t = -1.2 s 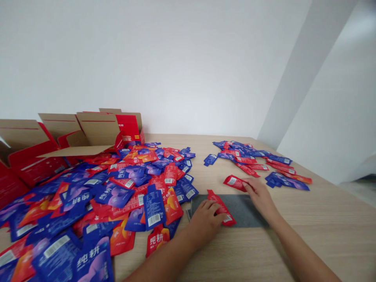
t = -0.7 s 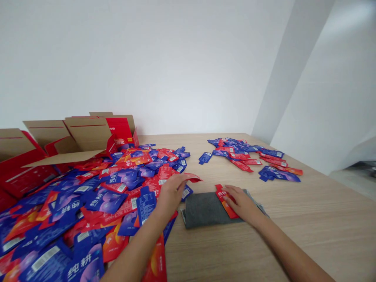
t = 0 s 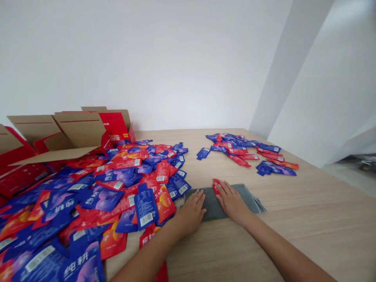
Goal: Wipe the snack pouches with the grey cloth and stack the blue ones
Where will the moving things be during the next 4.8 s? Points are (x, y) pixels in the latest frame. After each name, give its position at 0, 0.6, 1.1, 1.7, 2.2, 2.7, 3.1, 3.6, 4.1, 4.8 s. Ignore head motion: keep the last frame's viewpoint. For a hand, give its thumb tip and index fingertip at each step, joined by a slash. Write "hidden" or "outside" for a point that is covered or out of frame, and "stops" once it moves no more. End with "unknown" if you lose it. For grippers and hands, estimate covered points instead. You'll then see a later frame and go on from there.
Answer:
red snack pouch: (219, 190) (208, 202) (209, 198) (218, 191) (210, 193) (212, 191) (217, 189) (211, 194) (209, 208) (209, 201)
red snack pouch: (239, 161) (239, 161) (239, 161) (239, 161) (239, 161) (239, 161) (239, 161) (239, 161) (239, 161) (225, 167)
left hand: (205, 212)/(207, 199) (199, 207)/(201, 192) (200, 207)/(201, 194) (200, 206)/(201, 194) (200, 206)/(200, 194) (200, 206)/(200, 194) (200, 206)/(200, 193) (200, 206)/(200, 194) (219, 231)/(208, 195) (201, 208)/(207, 198)
right hand: (217, 197)/(214, 186) (209, 206)/(201, 192) (208, 208)/(203, 193) (220, 198)/(212, 185) (209, 197)/(205, 186) (211, 198)/(207, 187) (222, 199)/(209, 189) (211, 200)/(206, 187) (219, 187)/(214, 179) (231, 171)/(232, 172)

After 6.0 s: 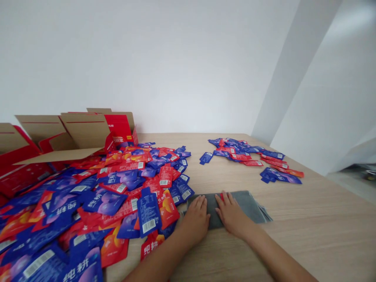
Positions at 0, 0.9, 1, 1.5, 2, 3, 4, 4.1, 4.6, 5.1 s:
red snack pouch: (224, 200) (216, 218) (217, 216) (215, 218) (219, 214) (213, 200) (207, 209) (207, 208) (207, 212) (210, 206)
left hand: (207, 215)/(208, 201) (207, 214)/(205, 201) (208, 214)/(205, 200) (207, 214)/(205, 200) (207, 214)/(205, 200) (202, 215)/(204, 201) (199, 215)/(205, 196) (199, 213)/(205, 196) (196, 212)/(201, 200) (195, 214)/(203, 202)
right hand: (217, 206)/(216, 196) (208, 204)/(207, 194) (211, 201)/(209, 192) (209, 205)/(207, 195) (211, 203)/(210, 193) (212, 204)/(207, 192) (212, 204)/(205, 189) (209, 207)/(201, 192) (208, 209)/(203, 197) (212, 206)/(204, 196)

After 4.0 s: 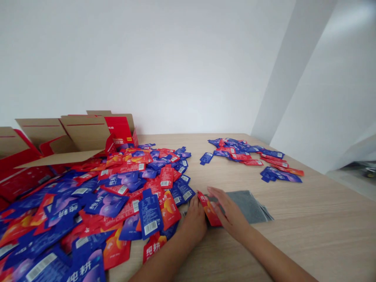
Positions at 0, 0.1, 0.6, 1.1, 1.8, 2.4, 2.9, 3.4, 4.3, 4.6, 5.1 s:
red snack pouch: (209, 208) (208, 208) (208, 212) (211, 205) (210, 202) (219, 198) (166, 158) hidden hidden hidden hidden
blue snack pouch: (206, 158) (206, 158) (206, 158) (206, 158) (206, 158) (206, 158) (206, 158) (210, 164) (217, 204) (211, 201) (214, 202)
left hand: (200, 215)/(206, 196) (201, 213)/(206, 196) (197, 212)/(202, 200) (197, 214)/(204, 202) (198, 214)/(204, 201) (198, 215)/(204, 204) (201, 215)/(204, 203) (204, 216)/(204, 203) (218, 222)/(203, 197) (217, 223)/(206, 199) (218, 223)/(206, 198)
right hand: (214, 204)/(206, 189) (210, 207)/(203, 192) (210, 209)/(204, 197) (213, 206)/(205, 196) (210, 210)/(203, 197) (225, 204)/(215, 195) (191, 149)/(188, 147) (209, 164)/(206, 161) (220, 197)/(217, 189) (211, 205)/(205, 194) (214, 205)/(211, 193)

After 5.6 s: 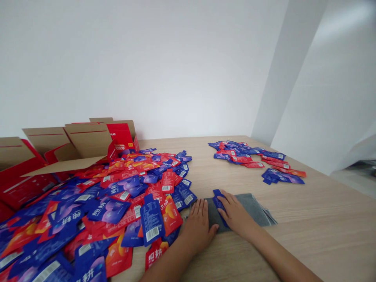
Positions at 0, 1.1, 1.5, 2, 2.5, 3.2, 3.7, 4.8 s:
blue snack pouch: (222, 207) (220, 218) (218, 219) (224, 212) (219, 227) (222, 217) (219, 213) (213, 222)
left hand: (217, 224)/(207, 202) (209, 217)/(207, 203) (209, 217)/(207, 203) (209, 217)/(207, 203) (207, 220)/(207, 204) (209, 217)/(207, 203) (208, 217)/(207, 203) (207, 220)/(206, 203)
right hand: (221, 208)/(217, 198) (216, 210)/(212, 199) (213, 215)/(206, 202) (224, 207)/(220, 191) (215, 223)/(205, 206) (216, 214)/(210, 201) (214, 205)/(212, 193) (211, 223)/(203, 207)

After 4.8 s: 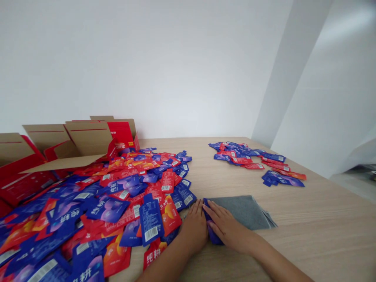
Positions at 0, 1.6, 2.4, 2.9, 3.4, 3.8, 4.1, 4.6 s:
blue snack pouch: (212, 223) (199, 194) hidden hidden hidden hidden hidden hidden
blue snack pouch: (223, 157) (223, 157) (223, 157) (223, 158) (208, 165) (215, 205) (215, 205) (215, 210)
left hand: (206, 221)/(206, 204) (211, 218)/(207, 203) (211, 219)/(206, 203) (214, 222)/(207, 205) (211, 219)/(206, 203) (210, 218)/(207, 203) (209, 220)/(213, 214) (208, 217)/(208, 203)
right hand: (211, 224)/(203, 208) (194, 187)/(193, 177) (220, 172)/(218, 166) (219, 163)/(220, 161) (217, 174)/(211, 168) (234, 197)/(229, 197) (214, 205)/(209, 196) (214, 213)/(209, 200)

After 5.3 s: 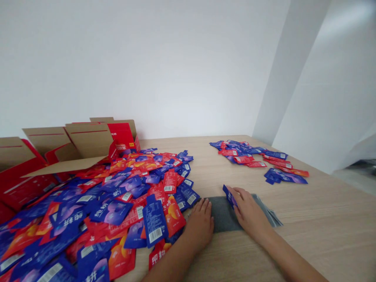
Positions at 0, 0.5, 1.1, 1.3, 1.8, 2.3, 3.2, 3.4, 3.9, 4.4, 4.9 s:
blue snack pouch: (231, 198) (218, 205) (224, 201) (226, 201) (220, 212) (228, 202) (222, 214) (224, 208) (229, 211) (222, 208) (222, 204)
left hand: (212, 217)/(211, 203) (212, 217)/(211, 203) (224, 230)/(212, 203) (224, 232)/(212, 204) (226, 233)/(210, 203) (224, 231)/(210, 203) stops
right hand: (235, 204)/(224, 187) (220, 214)/(213, 201) (226, 211)/(219, 198) (228, 207)/(222, 195) (227, 206)/(222, 193) (236, 215)/(221, 200) (221, 213)/(215, 200) (224, 209)/(222, 195) (228, 207)/(220, 195) (221, 211)/(215, 199) (221, 208)/(214, 196)

